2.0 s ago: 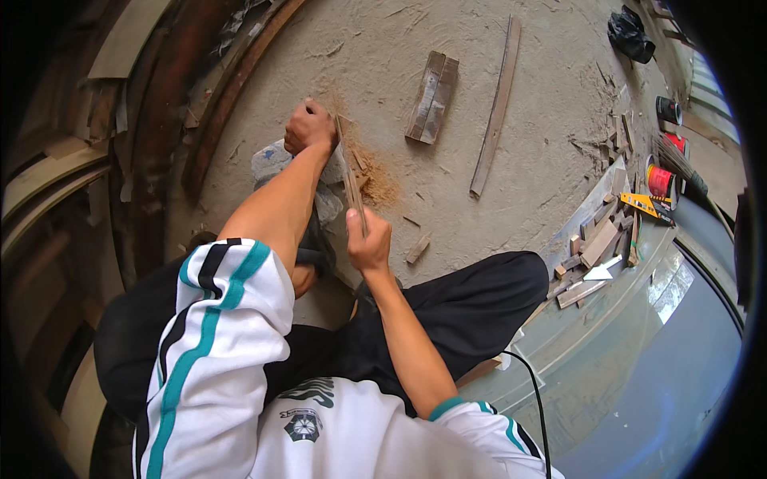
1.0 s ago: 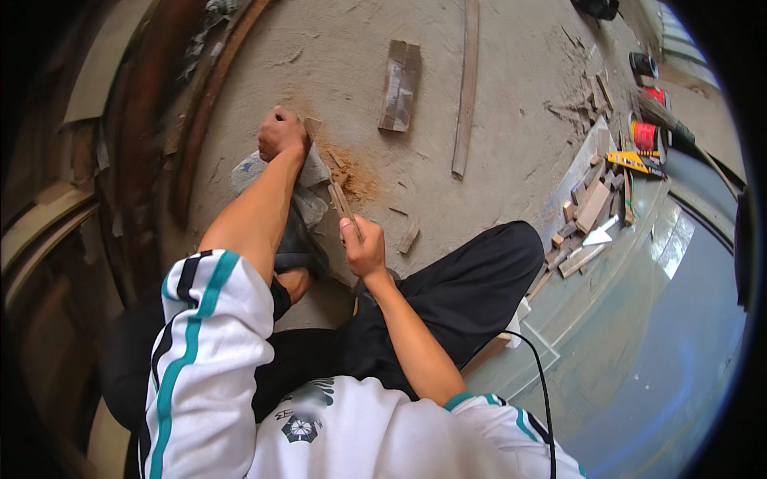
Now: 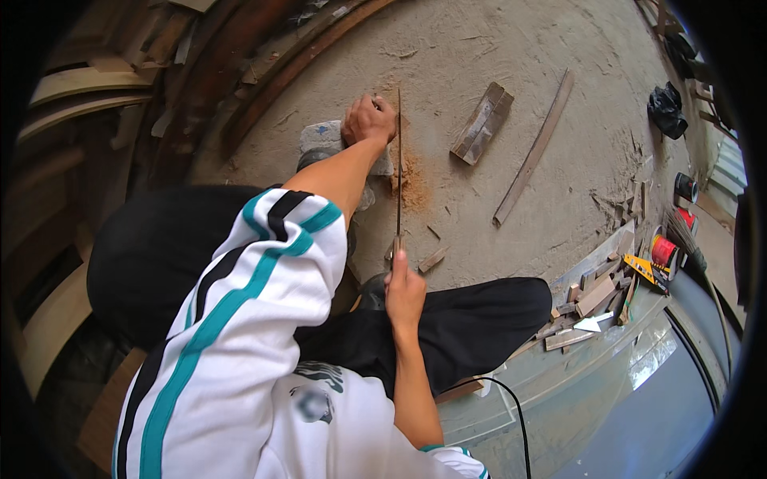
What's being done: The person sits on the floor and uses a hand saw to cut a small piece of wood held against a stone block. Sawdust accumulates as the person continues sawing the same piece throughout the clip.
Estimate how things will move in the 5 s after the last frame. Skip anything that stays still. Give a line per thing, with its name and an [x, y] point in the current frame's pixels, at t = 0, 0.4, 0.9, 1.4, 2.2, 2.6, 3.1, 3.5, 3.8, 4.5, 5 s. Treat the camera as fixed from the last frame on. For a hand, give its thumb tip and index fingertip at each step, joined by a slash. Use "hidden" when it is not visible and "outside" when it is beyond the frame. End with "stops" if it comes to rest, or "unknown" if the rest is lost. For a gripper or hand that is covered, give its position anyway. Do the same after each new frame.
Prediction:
hand saw with wooden handle: [399, 198] [391, 189] [395, 147] [390, 185] [390, 195] [428, 153] [480, 195] [451, 178] [440, 192] [400, 186] [397, 200]
left hand: [379, 99]/[372, 105] [372, 99]/[365, 107] [379, 101]/[372, 112] [374, 100]/[366, 110] [373, 98]/[365, 107] [374, 98]/[367, 110] [406, 145]/[396, 109] [393, 142]/[398, 118] [399, 196]/[388, 191] [382, 96]/[369, 101] [377, 98]/[371, 107]
right hand: [403, 251]/[389, 283] [392, 241]/[380, 271] [393, 187]/[387, 215] [389, 230]/[378, 256] [391, 233]/[377, 262] [429, 188]/[411, 223] [479, 239]/[458, 265] [448, 223]/[435, 250] [438, 222]/[424, 249] [403, 214]/[390, 245] [399, 229]/[387, 264]

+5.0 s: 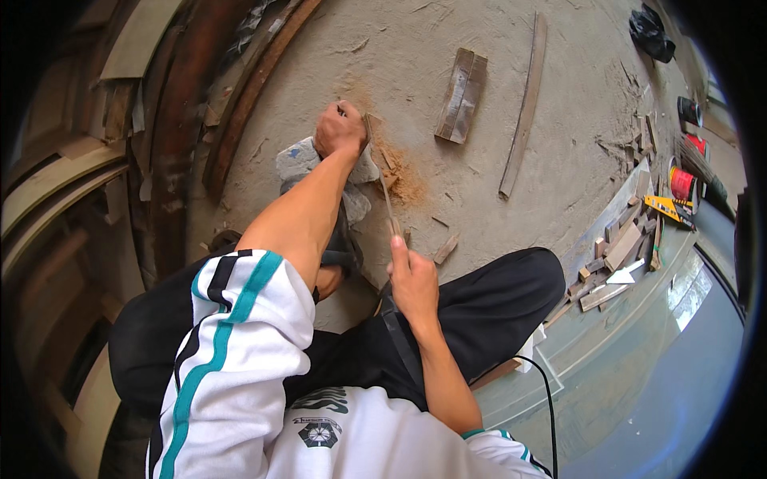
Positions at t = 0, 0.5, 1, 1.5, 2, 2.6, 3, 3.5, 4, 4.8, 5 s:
hand saw with wooden handle: [388, 206] [395, 216] [388, 199] [378, 147] [383, 185] [378, 147] [374, 139] [378, 141] [384, 187] [391, 186] [400, 194]
right hand: [397, 238]/[394, 272] [406, 250]/[403, 285] [395, 231]/[394, 261] [391, 193]/[388, 227] [393, 226]/[391, 260] [388, 189]/[385, 223] [385, 187]/[383, 220] [392, 199]/[389, 234] [395, 243]/[392, 275] [409, 237]/[403, 271] [432, 232]/[420, 268]

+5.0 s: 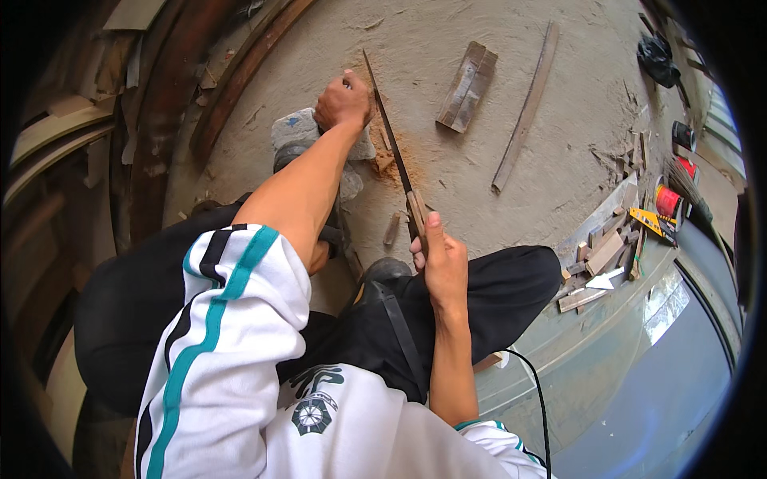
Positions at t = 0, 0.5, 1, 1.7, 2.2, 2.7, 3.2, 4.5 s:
hand saw with wooden handle: [403, 174] [399, 193] [394, 190] [383, 181] [394, 195] [397, 211] [391, 172] [400, 201]
right hand: [433, 215]/[415, 252] [391, 241]/[399, 250] [398, 239]/[400, 260] [380, 255]/[383, 273] [397, 270]/[396, 286] [406, 285]/[401, 300] [392, 235]/[393, 255] [416, 292]/[408, 312]

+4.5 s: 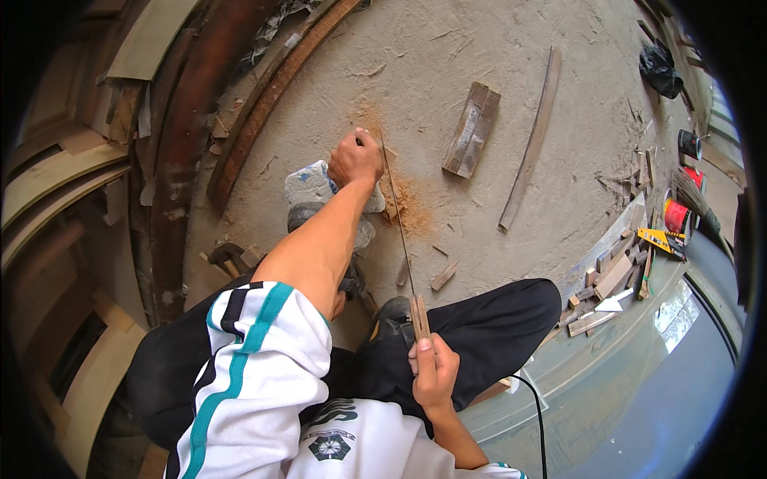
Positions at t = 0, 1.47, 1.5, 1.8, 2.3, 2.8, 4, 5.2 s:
hand saw with wooden handle: [406, 257] [399, 236] [399, 236] [395, 234] [397, 263] [396, 275] [399, 259] [396, 232]
right hand: [421, 341]/[415, 356] [407, 299]/[401, 310] [408, 299]/[402, 310] [400, 276]/[396, 292] [405, 311]/[399, 324] [404, 337]/[397, 345] [406, 307]/[401, 322] [403, 286]/[402, 301]

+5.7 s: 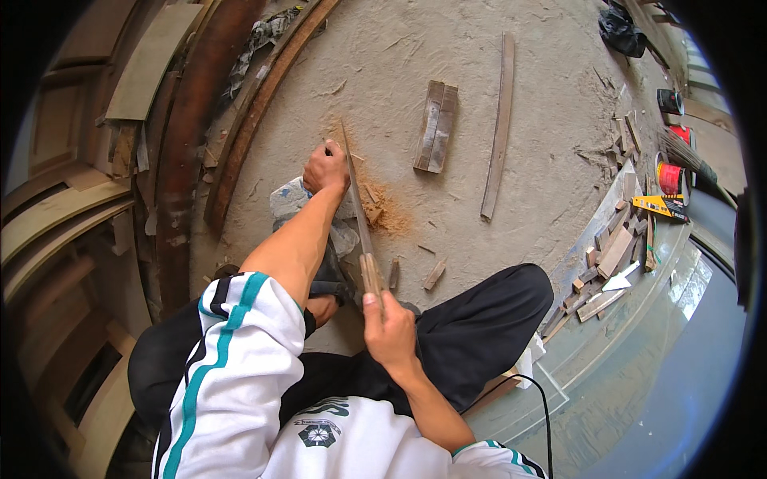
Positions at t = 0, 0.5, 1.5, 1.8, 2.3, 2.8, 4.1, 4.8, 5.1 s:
hand saw with wooden handle: [364, 237] [374, 260] [377, 276] [375, 264] [374, 274] [371, 253] [376, 269] [375, 241] [379, 259]
right hand: [368, 297]/[375, 311] [386, 311]/[386, 329] [388, 330]/[388, 349] [383, 308]/[383, 324] [383, 320]/[385, 334] [378, 299]/[381, 311] [388, 340]/[391, 350] [387, 279]/[386, 301] [396, 315]/[392, 339]

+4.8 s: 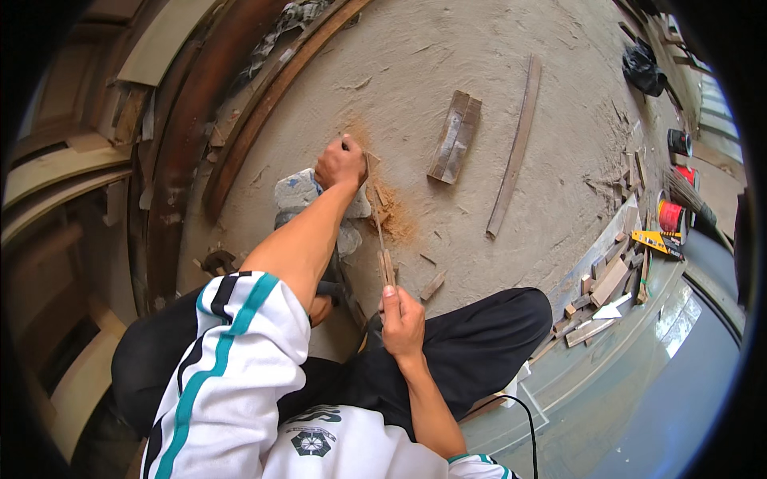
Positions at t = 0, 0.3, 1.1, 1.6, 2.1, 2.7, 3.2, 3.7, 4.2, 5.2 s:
hand saw with wooden handle: [382, 245] [386, 265] [384, 281] [384, 268] [376, 222] [380, 266] [382, 248] [381, 229] [379, 244] [380, 241]
right hand: [392, 286]/[386, 308] [398, 324]/[390, 348] [391, 343]/[387, 360] [389, 321]/[385, 334] [382, 272]/[380, 288] [386, 318]/[383, 331] [384, 293]/[381, 308] [387, 263]/[376, 287] [384, 287]/[377, 316] [389, 273]/[377, 303]

